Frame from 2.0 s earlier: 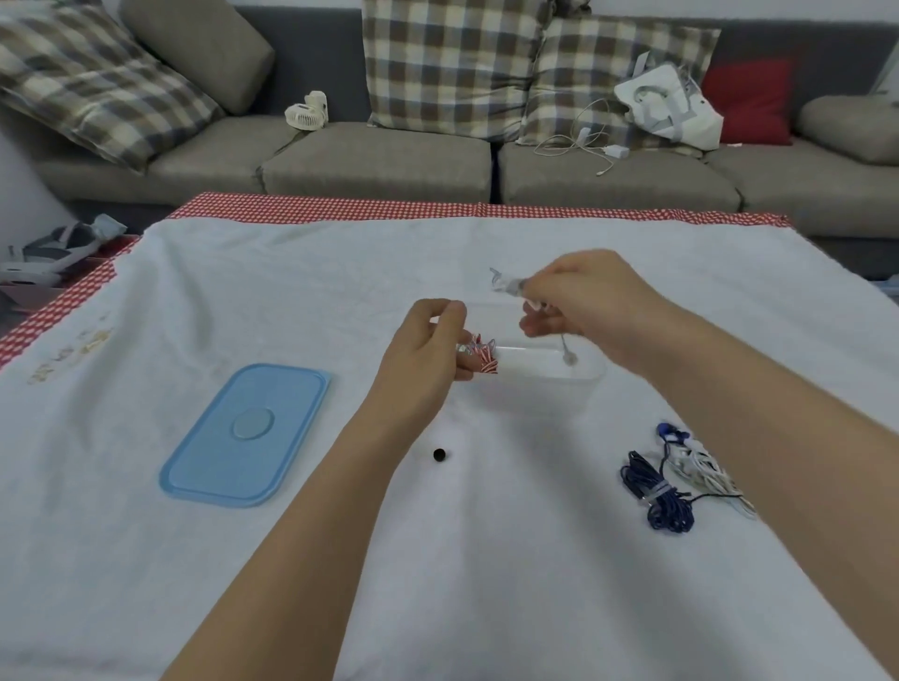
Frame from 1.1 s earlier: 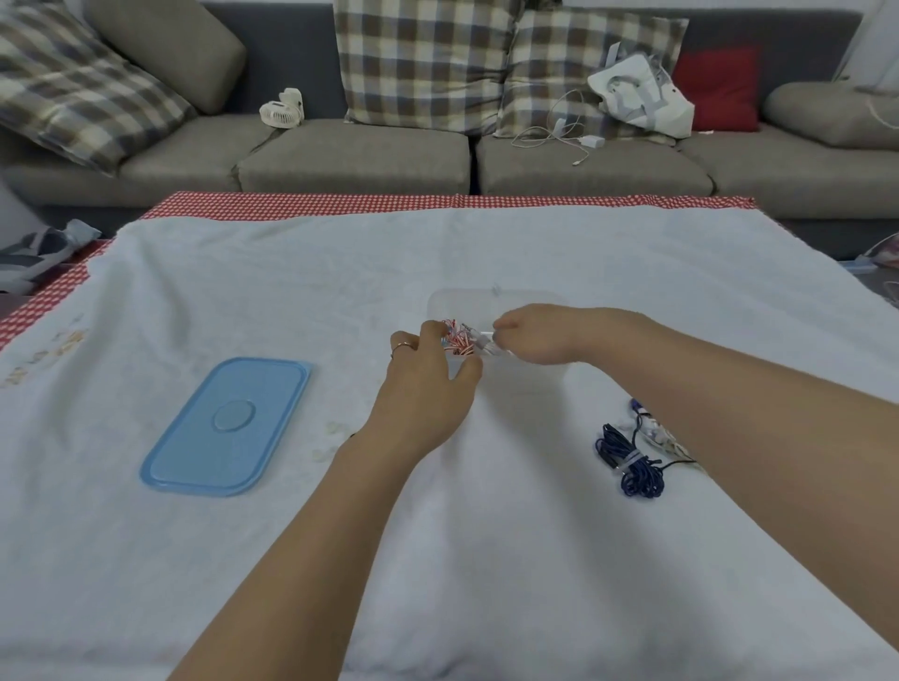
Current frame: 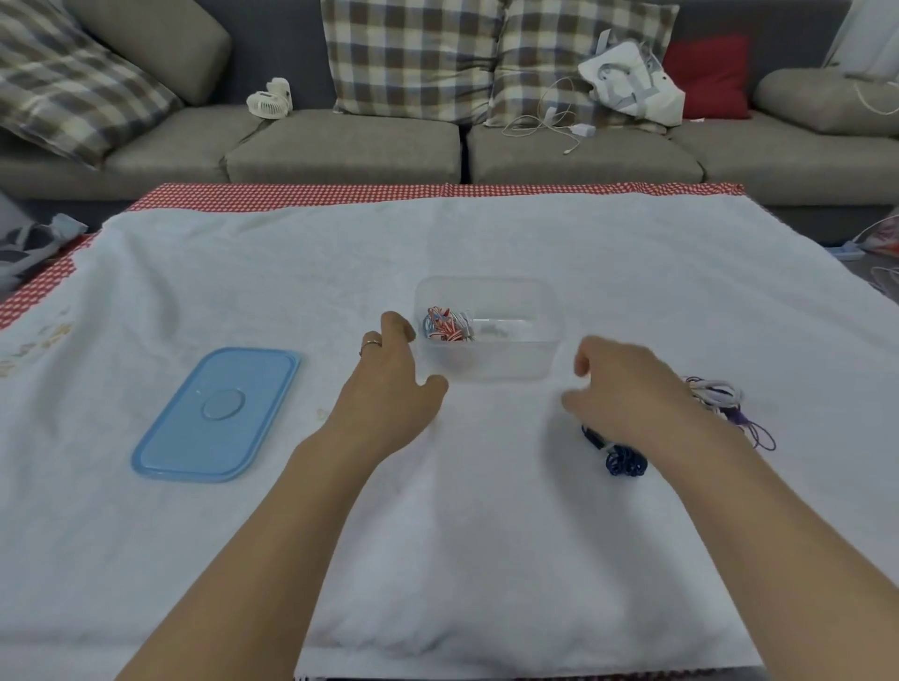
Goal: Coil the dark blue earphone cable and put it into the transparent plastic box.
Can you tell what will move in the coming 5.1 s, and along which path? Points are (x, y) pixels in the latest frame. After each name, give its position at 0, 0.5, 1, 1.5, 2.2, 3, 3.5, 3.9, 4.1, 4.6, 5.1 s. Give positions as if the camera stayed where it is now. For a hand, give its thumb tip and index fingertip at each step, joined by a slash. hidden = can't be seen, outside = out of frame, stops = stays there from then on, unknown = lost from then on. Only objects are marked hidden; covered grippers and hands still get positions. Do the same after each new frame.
dark blue earphone cable: (618, 454) (549, 434) (511, 462) (510, 467) (505, 460) (502, 452) (499, 449) (495, 447) (490, 449) (482, 444) (471, 440)
black ear tip: (409, 424) (409, 424) (409, 424) (409, 424) (427, 403) (445, 393) (445, 383) (447, 377) (447, 373) (442, 364) (443, 355)
left hand: (436, 375)/(416, 340) (397, 429)/(403, 406) (379, 410)/(389, 409) (391, 427)/(398, 408) (435, 411)/(431, 402) (452, 406)/(441, 392) (449, 394)/(442, 386) (444, 390)/(445, 379) (445, 386)/(441, 378) (434, 368)/(442, 367) (432, 354)/(442, 354)
right hand: (576, 391)/(578, 374) (535, 405)/(532, 386) (481, 432)/(506, 406) (477, 440)/(472, 412) (462, 397)/(442, 394) (457, 377)/(452, 389) (463, 373)/(453, 383) (461, 372)/(456, 382) (459, 371)/(456, 381) (456, 359)/(448, 367) (454, 352)/(451, 359)

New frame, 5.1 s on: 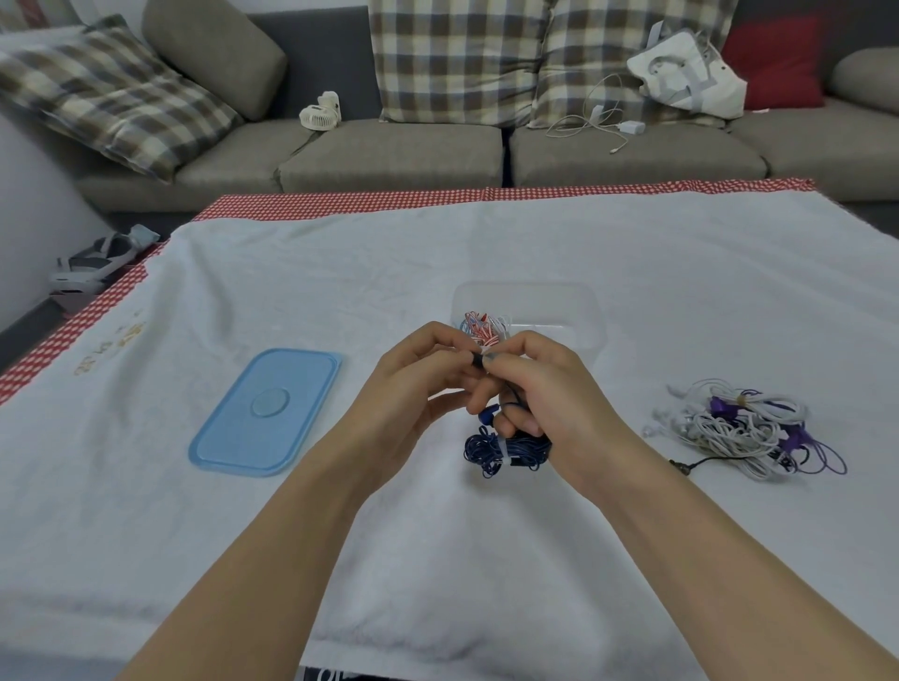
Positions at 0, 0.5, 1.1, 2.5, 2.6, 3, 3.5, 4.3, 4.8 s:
dark blue earphone cable: (504, 448) (501, 441) (502, 436) (505, 426) (509, 426) (503, 427) (504, 432) (509, 440) (498, 440)
black ear tip: (478, 361) (485, 351) (487, 346) (492, 334) stops
left hand: (466, 360)/(476, 360) (474, 344)/(488, 351) (478, 339)/(485, 345) (476, 332)/(493, 329) (479, 338)/(491, 333) (485, 338)/(488, 353) (484, 341)/(483, 336) (484, 353)/(486, 342) (484, 348)/(491, 342)
right hand: (488, 359)/(485, 365) (495, 349)/(496, 360) (497, 343)/(499, 356) (504, 332)/(503, 345) (508, 333)/(507, 345) (502, 334)/(503, 346) (504, 334)/(503, 348) (505, 343)/(497, 349) (505, 343)/(497, 349)

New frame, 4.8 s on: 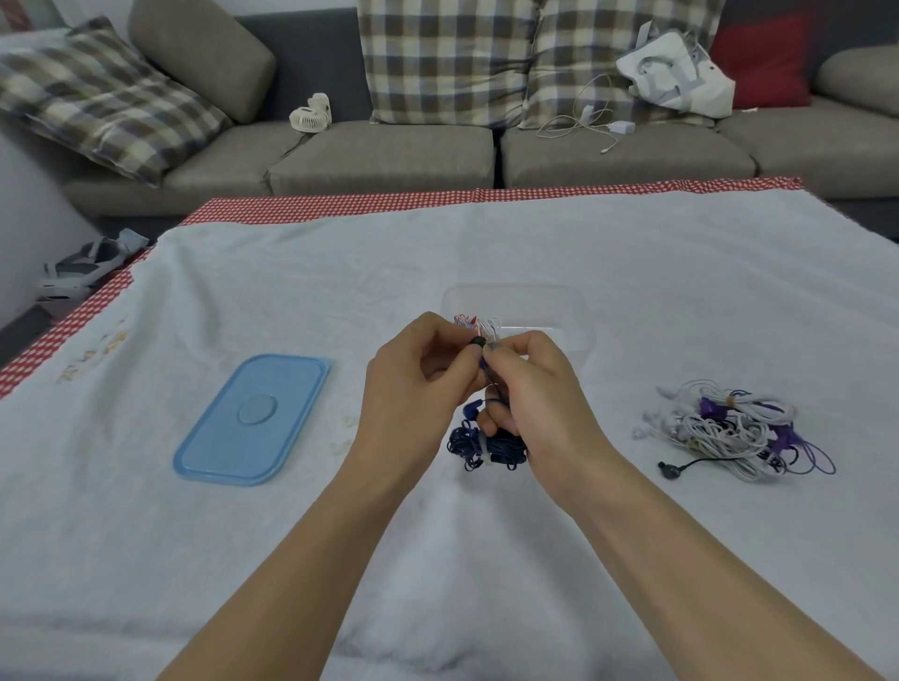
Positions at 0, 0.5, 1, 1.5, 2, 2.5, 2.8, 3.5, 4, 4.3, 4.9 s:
dark blue earphone cable: (486, 445) (485, 434) (502, 433) (513, 436) (512, 436) (503, 435) (502, 442) (512, 430) stops
left hand: (471, 353)/(478, 346) (463, 348)/(478, 340) (457, 344)/(464, 343) (473, 352)/(481, 341) (468, 351)/(470, 350) (462, 349)/(457, 357) (466, 355)/(447, 375) (462, 360)/(467, 348) stops
right hand: (492, 347)/(485, 353) (491, 337)/(490, 350) (488, 338)/(481, 350) (499, 345)/(486, 358) (491, 347)/(485, 369) (490, 347)/(475, 373) (487, 354)/(470, 377) (497, 343)/(482, 346) (497, 338)/(484, 335) (498, 339)/(487, 344) (494, 346)/(486, 354)

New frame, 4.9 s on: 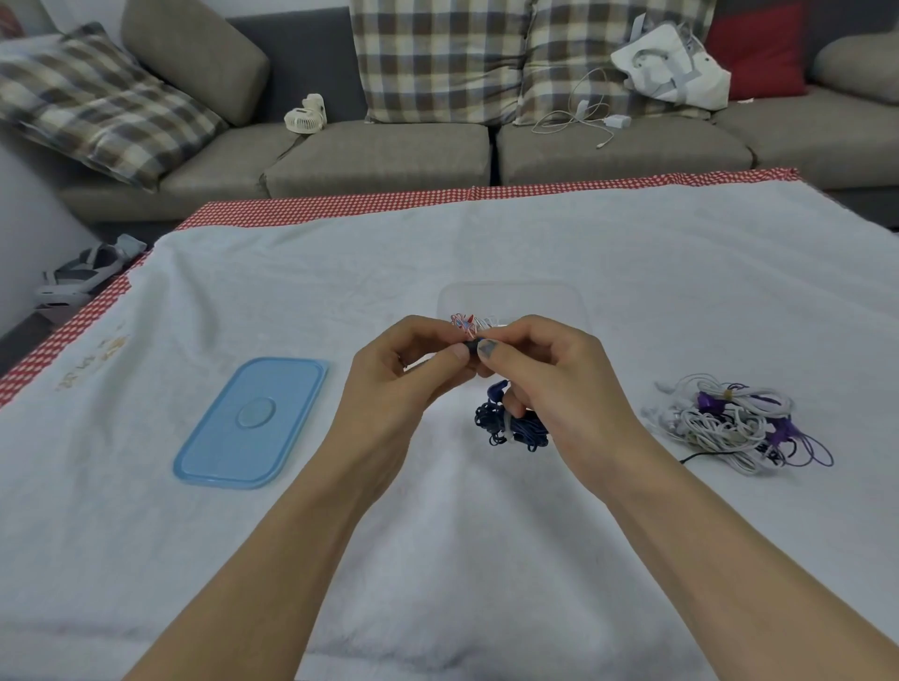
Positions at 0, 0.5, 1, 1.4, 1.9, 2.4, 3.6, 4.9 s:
dark blue earphone cable: (508, 423) (503, 431) (499, 423) (490, 421) (485, 421) (488, 422) (489, 433) (497, 425)
black ear tip: (472, 348) (468, 361) (477, 345) (477, 332) (473, 322) (471, 324) (477, 328) (477, 338)
left hand: (459, 354)/(466, 346) (461, 361)/(466, 370) (465, 347)/(466, 353) (468, 335)/(475, 335) (467, 327)/(472, 326) (470, 336)/(475, 337) (469, 334)/(482, 326) (461, 338)/(470, 344)
right hand: (489, 345)/(481, 353) (479, 359)/(470, 367) (490, 344)/(475, 351) (490, 337)/(471, 348) (487, 325)/(463, 345) (492, 325)/(492, 371) (490, 331)/(492, 354) (495, 335)/(484, 342)

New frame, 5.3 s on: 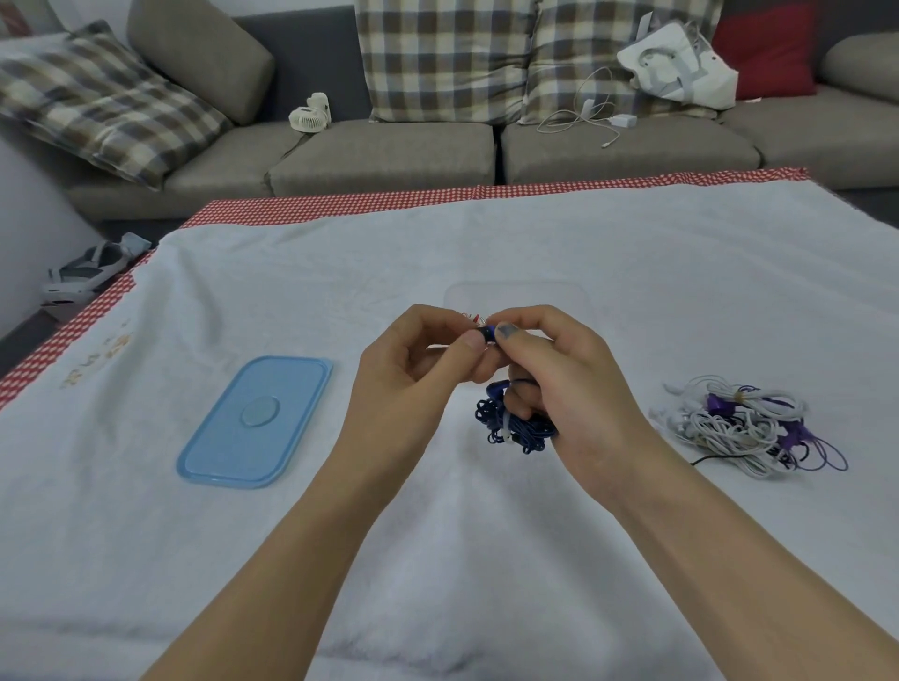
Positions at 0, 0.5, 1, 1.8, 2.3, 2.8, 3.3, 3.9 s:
dark blue earphone cable: (511, 423) (517, 425) (503, 429) (487, 442) (489, 442) (515, 439) (535, 429) (524, 429)
black ear tip: hidden hidden hidden (375, 433) (390, 411) (466, 373) (485, 369) (483, 361)
left hand: (471, 337)/(479, 337) (459, 339)/(471, 340) (472, 357)/(489, 366) (376, 382)/(392, 380) (387, 412)/(394, 411) (461, 386)/(457, 376) (481, 382)/(484, 368) (478, 376)/(478, 357)
right hand: (507, 332)/(488, 331) (509, 335)/(485, 336) (508, 334)/(490, 331) (466, 377)/(444, 362) (462, 381)/(448, 371) (486, 371)/(476, 366) (506, 364)/(501, 365) (502, 358)/(494, 366)

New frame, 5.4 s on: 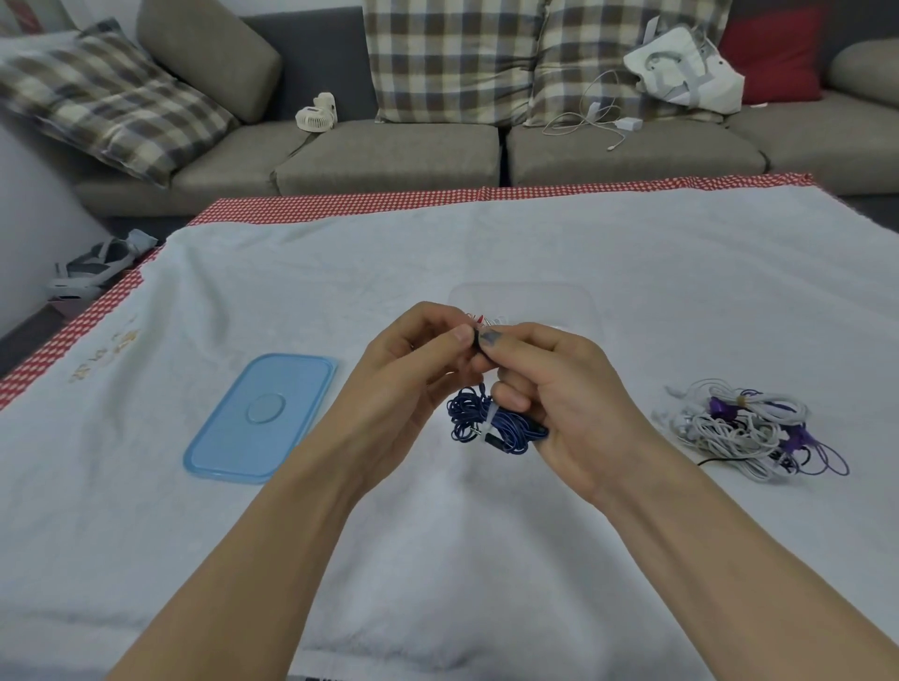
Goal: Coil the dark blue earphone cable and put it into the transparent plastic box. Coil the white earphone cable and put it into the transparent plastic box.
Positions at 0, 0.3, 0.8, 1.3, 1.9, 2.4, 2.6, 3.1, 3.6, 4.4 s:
dark blue earphone cable: (492, 421) (483, 424) (484, 433) (494, 439) (505, 427) (498, 327) (489, 341) (517, 332) stops
white earphone cable: (730, 438) (730, 438) (730, 438) (730, 438) (730, 438) (730, 438) (730, 438) (730, 438) (730, 438) (702, 481)
left hand: (473, 334)/(474, 340) (463, 333)/(464, 335) (462, 353)/(464, 353) (476, 362)/(474, 337) (473, 344)/(482, 336) (462, 328)/(462, 298) (465, 334)/(468, 318) (479, 336)/(464, 316) (559, 436)/(557, 400) (603, 422)/(591, 368)
right hand: (485, 340)/(474, 352) (476, 345)/(462, 355) (488, 358)/(458, 358) (489, 356)/(460, 356) (498, 348)/(472, 348) (476, 292)/(477, 308) (478, 319)/(481, 333) (527, 293)/(511, 289) (692, 418)/(679, 391) (586, 357)/(581, 364)

